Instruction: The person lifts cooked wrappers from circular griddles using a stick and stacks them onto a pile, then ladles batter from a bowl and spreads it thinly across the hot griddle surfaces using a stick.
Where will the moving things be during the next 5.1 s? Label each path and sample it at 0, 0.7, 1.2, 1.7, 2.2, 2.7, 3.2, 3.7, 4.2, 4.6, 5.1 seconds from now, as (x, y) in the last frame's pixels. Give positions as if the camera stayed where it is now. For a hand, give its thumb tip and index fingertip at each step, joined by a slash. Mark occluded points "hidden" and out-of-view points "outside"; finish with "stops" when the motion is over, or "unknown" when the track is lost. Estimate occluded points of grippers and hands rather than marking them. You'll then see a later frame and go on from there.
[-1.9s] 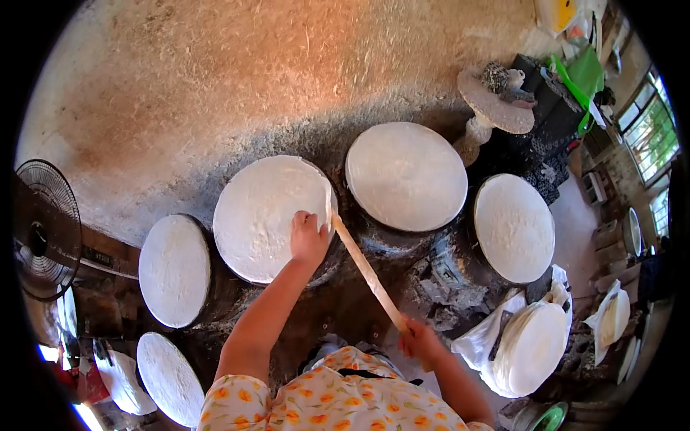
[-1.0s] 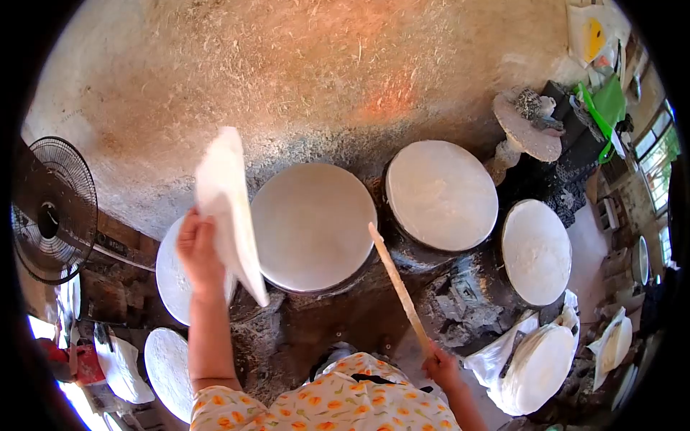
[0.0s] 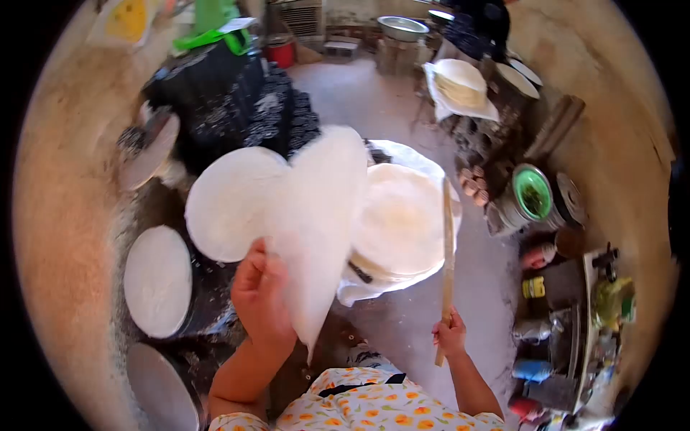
flat wooden stick: (447, 272) (473, 276) (270, 242) (205, 366) outside outside outside outside outside outside outside
thin round cooked wrapper: (318, 226) (398, 216) (378, 225) stops
left hand: (280, 263)/(284, 275) (363, 255)/(363, 257) (284, 379)/(286, 376) outside outside outside outside outside unknown
right hand: (441, 325)/(447, 304) (459, 330)/(468, 311) (341, 270)/(316, 259) (268, 359)/(245, 363) outside outside outside outside outside outside outside

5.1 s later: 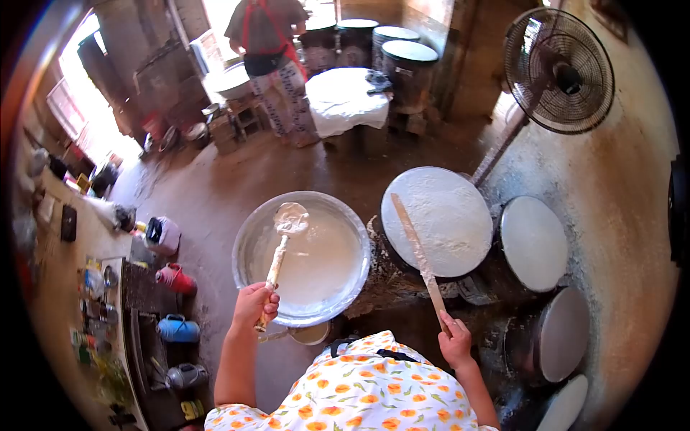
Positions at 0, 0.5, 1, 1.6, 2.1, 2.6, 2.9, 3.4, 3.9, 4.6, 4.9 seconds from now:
flat wooden stick: (423, 262) (487, 276) (582, 347) (557, 381) (566, 370) (568, 368) (572, 334) (573, 330) (567, 336) (573, 336) (567, 346)
metal ladle with wooden handle: (278, 259) (403, 211) (594, 315) (579, 333) (610, 305) (594, 314) (594, 301) (591, 291) (589, 287) (591, 296) (588, 296)
left hand: (270, 286)/(276, 286) (383, 240)/(385, 246) (582, 339)/(580, 344) (569, 331)/(578, 326) (598, 316)/(604, 309) (589, 312)/(589, 315) (589, 304)/(587, 309) (585, 300)/(582, 305) (583, 303)/(581, 306) (585, 315)/(582, 319) (581, 319)/(579, 320)
right hand: (447, 333)/(445, 312) (468, 353)/(481, 331) (546, 402)/(563, 386) (519, 420)/(534, 410) (537, 399)/(550, 388) (537, 396)/(550, 387) (549, 368)/(559, 356) (551, 371)/(561, 357) (554, 377)/(561, 362) (561, 378)/(567, 364) (557, 390)/(563, 377)

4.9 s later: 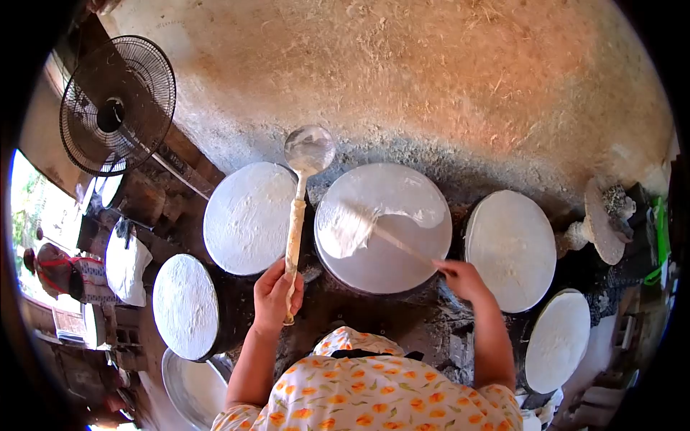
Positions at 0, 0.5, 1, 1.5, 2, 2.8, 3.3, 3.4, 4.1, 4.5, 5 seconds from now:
flat wooden stick: (391, 239) (401, 239) (349, 278) (353, 292) (371, 310) (429, 226) (442, 244) (439, 257) (427, 268) (419, 236) (397, 283)
metal ladle with wooden handle: (298, 215) (306, 242) (280, 255) (257, 266) (279, 258) (296, 244) (294, 245) (292, 246) (301, 266) (310, 262) (319, 274)
left hand: (290, 272)/(299, 265) (301, 296)/(309, 287) (265, 304)/(275, 304) (243, 310)/(253, 311) (260, 305)/(269, 307) (282, 299)/(290, 294) (276, 298)/(286, 291) (273, 299)/(283, 292) (282, 310)/(290, 313) (295, 300)/(302, 303) (304, 313)/(308, 317)
right hand: (448, 277)/(434, 261) (442, 283)/(433, 267) (380, 342)/(372, 328) (367, 359)/(361, 344) (392, 376)/(384, 360) (442, 278)/(437, 261) (442, 304)/(448, 281) (436, 317)/(440, 293) (424, 322)/(423, 297) (426, 287)/(426, 266) (407, 344)/(407, 321)

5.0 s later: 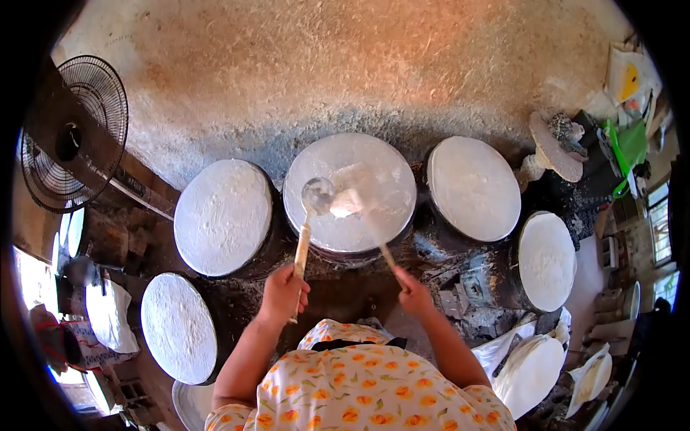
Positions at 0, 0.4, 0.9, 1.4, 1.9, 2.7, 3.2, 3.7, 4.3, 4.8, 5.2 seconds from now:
flat wooden stick: (377, 237) (345, 208) (376, 237) (403, 166) (310, 274) (387, 309) (538, 300) (542, 330) (521, 405) (515, 408) outside
metal ladle with wooden handle: (304, 239) (261, 256) (241, 255) (151, 294) outside hidden hidden hidden hidden hidden hidden
thin round cooked wrapper: (547, 262) (547, 262) (547, 262) (547, 262) (547, 262) (547, 262) (547, 262) (547, 262) (547, 265) (615, 309) (561, 383)
left hand: (299, 283)/(305, 285) (258, 308)/(272, 301) (243, 308)/(256, 296) (168, 352)/(176, 331) outside (252, 366)/(252, 368) (349, 316)/(353, 314) (490, 239)/(489, 234) (528, 222)/(526, 215) (624, 292)/(623, 292) (542, 400)/(543, 398)
right hand: (405, 293)/(398, 270) (400, 289)/(390, 264) (401, 306)/(392, 284) (436, 212)/(423, 190) (367, 315)/(348, 294) (408, 370)/(408, 341) (524, 327)/(526, 322) (506, 374)/(508, 369) (476, 424)/(479, 420) (476, 424)/(479, 421) outside

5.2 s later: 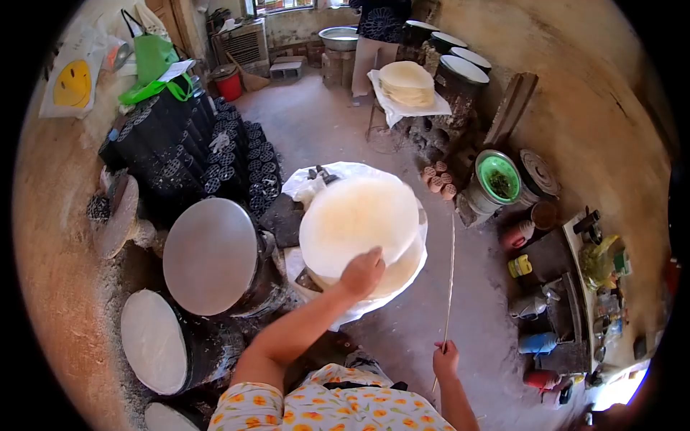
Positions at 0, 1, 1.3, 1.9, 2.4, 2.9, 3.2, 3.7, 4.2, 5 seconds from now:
flat wooden stick: (450, 296) (231, 349) outside outside outside outside outside outside outside outside
thin round cooked wrapper: (359, 226) (343, 240) stops
left hand: (379, 263)/(377, 259) outside outside outside outside outside outside unknown
right hand: (440, 350)/(436, 347) (303, 346)/(298, 347) (301, 415)/(295, 417) outside outside outside outside outside outside outside

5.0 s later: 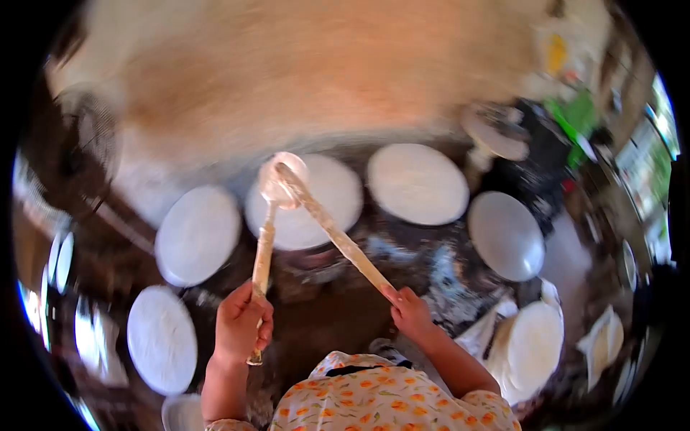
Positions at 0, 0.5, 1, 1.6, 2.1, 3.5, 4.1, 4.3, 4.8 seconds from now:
flat wooden stick: (340, 237) (521, 226) (519, 286) (527, 265) (526, 263) (528, 234) (506, 239) (516, 226) (505, 247)
metal ladle with wooden handle: (265, 248) (530, 185) (526, 226) (548, 182) (530, 194) (529, 175) (527, 179) stops
left hand: (263, 299)/(266, 311) (507, 218)/(507, 220) (498, 233)/(508, 228) (522, 201)/(525, 199) (504, 212)/(507, 213) (504, 195)/(508, 198) (503, 201)/(506, 206) stops
right hand: (395, 309)/(384, 288) (509, 293)/(519, 267) (484, 331)/(502, 315) (503, 298)/(516, 285) (500, 295)/(513, 284) (523, 275)/(526, 260) (523, 282)/(520, 267) (527, 270)/(525, 255) (531, 287)/(525, 272)

